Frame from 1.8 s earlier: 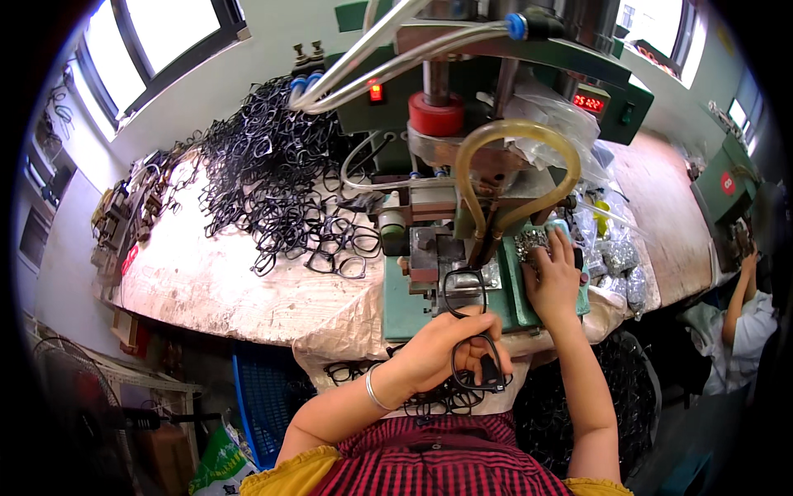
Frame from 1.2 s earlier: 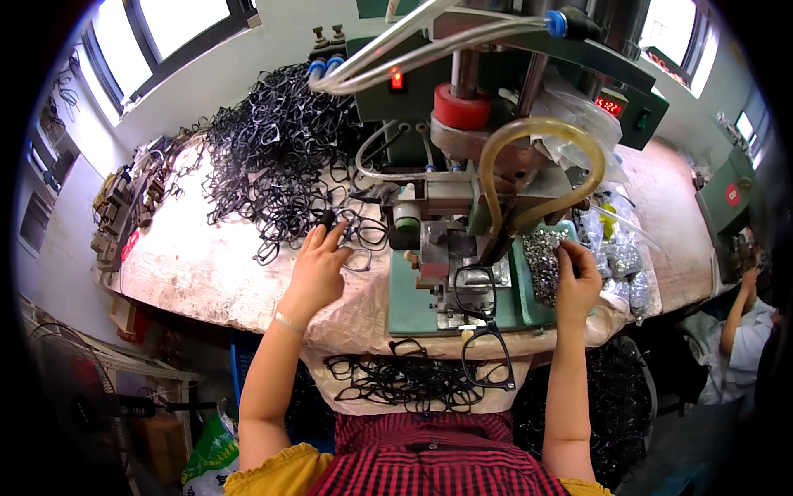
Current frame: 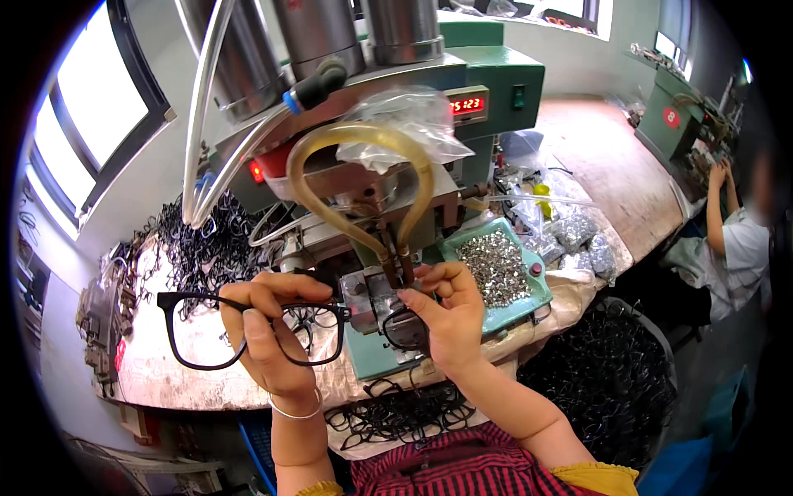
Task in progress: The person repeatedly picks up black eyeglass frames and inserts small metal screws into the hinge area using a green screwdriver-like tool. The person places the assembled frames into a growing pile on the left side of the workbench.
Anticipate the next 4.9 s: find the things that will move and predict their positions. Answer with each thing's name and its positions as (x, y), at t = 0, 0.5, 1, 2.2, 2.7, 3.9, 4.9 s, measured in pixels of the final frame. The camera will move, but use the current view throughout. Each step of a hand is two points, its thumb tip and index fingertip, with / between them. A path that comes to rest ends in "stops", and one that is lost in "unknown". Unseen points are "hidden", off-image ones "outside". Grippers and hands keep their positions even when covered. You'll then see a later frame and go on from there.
black eyeglass frame: (254, 325) (272, 365) (243, 321) (424, 351) (424, 351) hidden hidden
black eyeglass frame: hidden hidden hidden hidden hidden (376, 394) (444, 345)
left hand: (245, 308)/(274, 304) (266, 354)/(289, 345) (238, 301)/(260, 299) (515, 479)/(544, 457) (305, 335)/(308, 328) (347, 353)/(367, 356) (239, 349)/(238, 350)
right hand: (405, 293)/(425, 276) (409, 293)/(422, 268) (407, 295)/(419, 254) (493, 263)/(493, 256) (517, 281)/(520, 274) (428, 310)/(428, 271) (509, 253)/(502, 247)

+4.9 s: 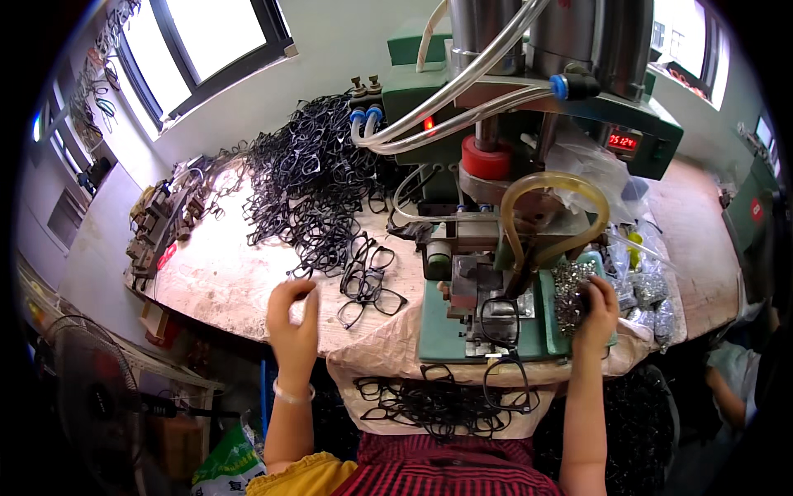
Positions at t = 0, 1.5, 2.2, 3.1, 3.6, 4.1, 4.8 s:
black eyeglass frame: hidden (399, 295) (383, 275) (505, 352) (505, 352) (505, 352) hidden
black eyeglass frame: hidden hidden hidden hidden hidden (356, 258) (445, 364)
left hand: (314, 292)/(313, 292) (384, 274)/(414, 280) (389, 254)/(412, 263) (384, 290)/(388, 274) (356, 259)/(368, 253) (369, 260)/(365, 260) (472, 346)/(473, 343)
right hand: (594, 287)/(590, 280) (513, 293)/(534, 257) (516, 307)/(540, 256) (584, 293)/(588, 290) (594, 302)/(596, 297) (540, 299)/(548, 286) (540, 314)/(547, 285)

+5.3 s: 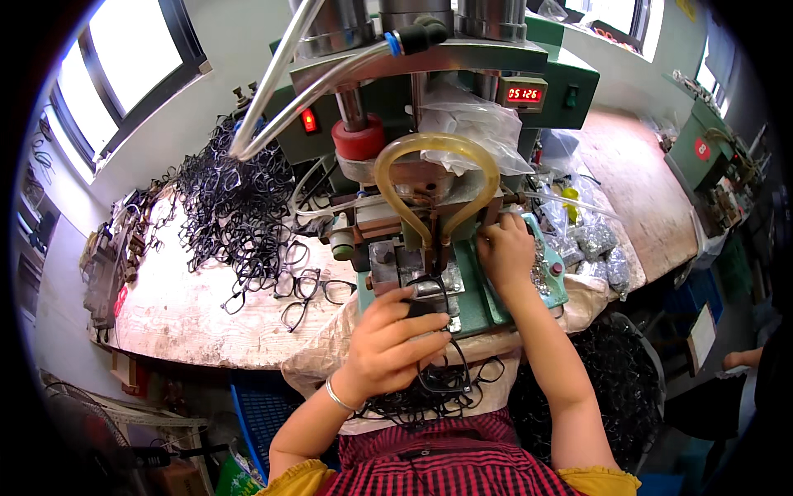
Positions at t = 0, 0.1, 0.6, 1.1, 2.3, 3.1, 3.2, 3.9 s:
black eyeglass frame: hidden hidden hidden (243, 280) (448, 332) (365, 390) stops
bunch of black eyeglass frames: (428, 396) (428, 396) (428, 396) (428, 396) (428, 396) (570, 419) (570, 419) hidden
left hand: (437, 350)/(449, 333) (417, 367)/(424, 349) (316, 296)/(323, 279) (235, 278)/(238, 286) (447, 316)/(462, 332) (568, 419)/(573, 394) (567, 427)/(576, 406) (310, 288)/(301, 279)
right hand: (484, 239)/(486, 233) (496, 248)/(496, 242) (511, 241)/(511, 233) (520, 300)/(523, 290) (502, 274)/(504, 267) (530, 261)/(531, 252) (532, 265)/(533, 255) (455, 260)/(456, 250)

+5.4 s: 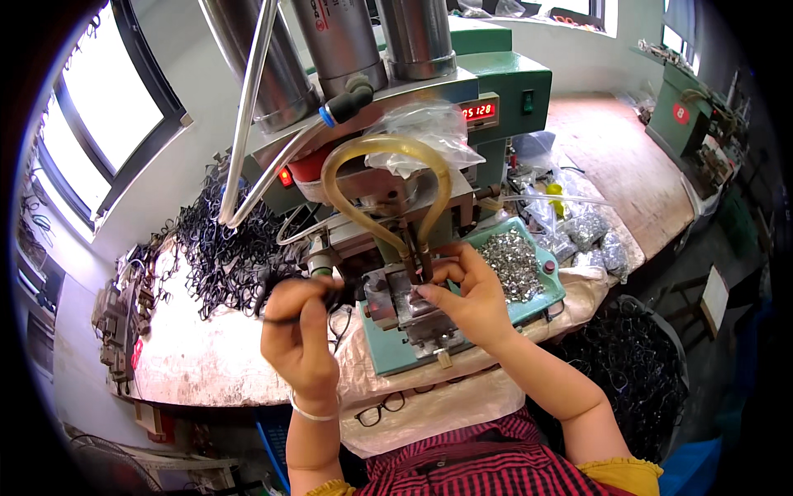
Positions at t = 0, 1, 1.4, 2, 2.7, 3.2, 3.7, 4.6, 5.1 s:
black eyeglass frame: (300, 298) (285, 347) (287, 294) (408, 345) (435, 349) (435, 349) (435, 349) hidden hidden
black eyeglass frame: hidden hidden hidden hidden hidden (321, 333) (305, 329) (435, 348) (436, 348)
left hand: (313, 307)/(321, 300) (286, 348)/(296, 340) (289, 305)/(292, 283) (435, 364)/(434, 352) (380, 366)/(369, 348) (319, 332)/(331, 323) (302, 323)/(308, 316) (437, 361)/(447, 346) outside/(367, 484)
right hand: (423, 289)/(431, 252) (493, 264)/(490, 257) (418, 293)/(430, 255) (505, 265)/(510, 251) (458, 286)/(456, 277) (518, 286)/(519, 279) (440, 288)/(449, 260) (507, 274)/(508, 264) (508, 268)/(504, 260)

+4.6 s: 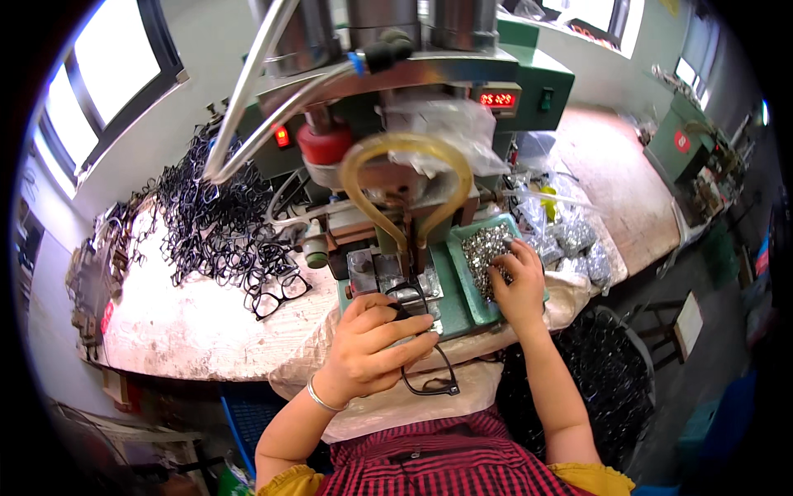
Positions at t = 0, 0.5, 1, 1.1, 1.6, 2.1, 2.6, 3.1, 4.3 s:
black eyeglass frame: (280, 295) (280, 295) (288, 307) (303, 319) (281, 320) (377, 367) (419, 339) stops
left hand: (421, 352)/(434, 337) outside/(356, 486) (279, 337)/(275, 329) (292, 346)/(286, 340) (265, 305)/(282, 315) (426, 399)/(375, 368) (457, 389)/(428, 370) (262, 295)/(258, 287) (274, 311)/(278, 294)
right hand: (495, 270)/(498, 260) (498, 265)/(495, 256) (511, 274)/(513, 266) (533, 289)/(534, 281) (429, 273)/(444, 241) (441, 293)/(444, 254) (471, 255)/(473, 246) (504, 245)/(502, 238) (420, 275)/(433, 239)

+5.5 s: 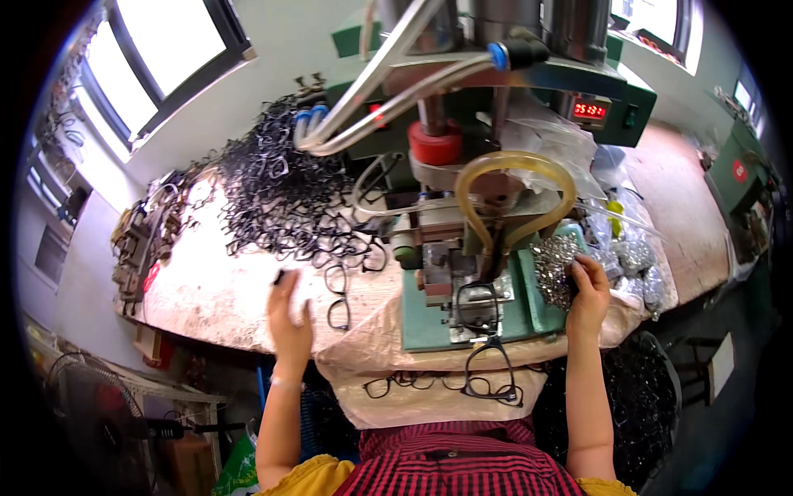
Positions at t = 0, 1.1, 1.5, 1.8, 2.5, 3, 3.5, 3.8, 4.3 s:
black eyeglass frame: hidden (327, 287) (393, 353) (485, 335) (485, 340) (485, 340) (485, 340) hidden hidden
black eyeglass frame: hidden hidden hidden hidden hidden (327, 264) (354, 288) (353, 280) (483, 336)
left hand: (302, 306)/(301, 284) (320, 290)/(324, 281) (419, 320)/(431, 312) (480, 353)/(495, 338) (362, 254)/(366, 243) (333, 281)/(337, 278) (343, 285)/(348, 280) (392, 283)/(396, 280) (479, 352)/(490, 340)
right hand: (575, 267)/(576, 256) (492, 273)/(509, 241) (509, 287)/(512, 259) (553, 277)/(557, 267) (564, 253)/(563, 251) (579, 309)/(581, 299) (496, 275)/(509, 248) (491, 288)/(505, 249) (538, 283)/(541, 273)

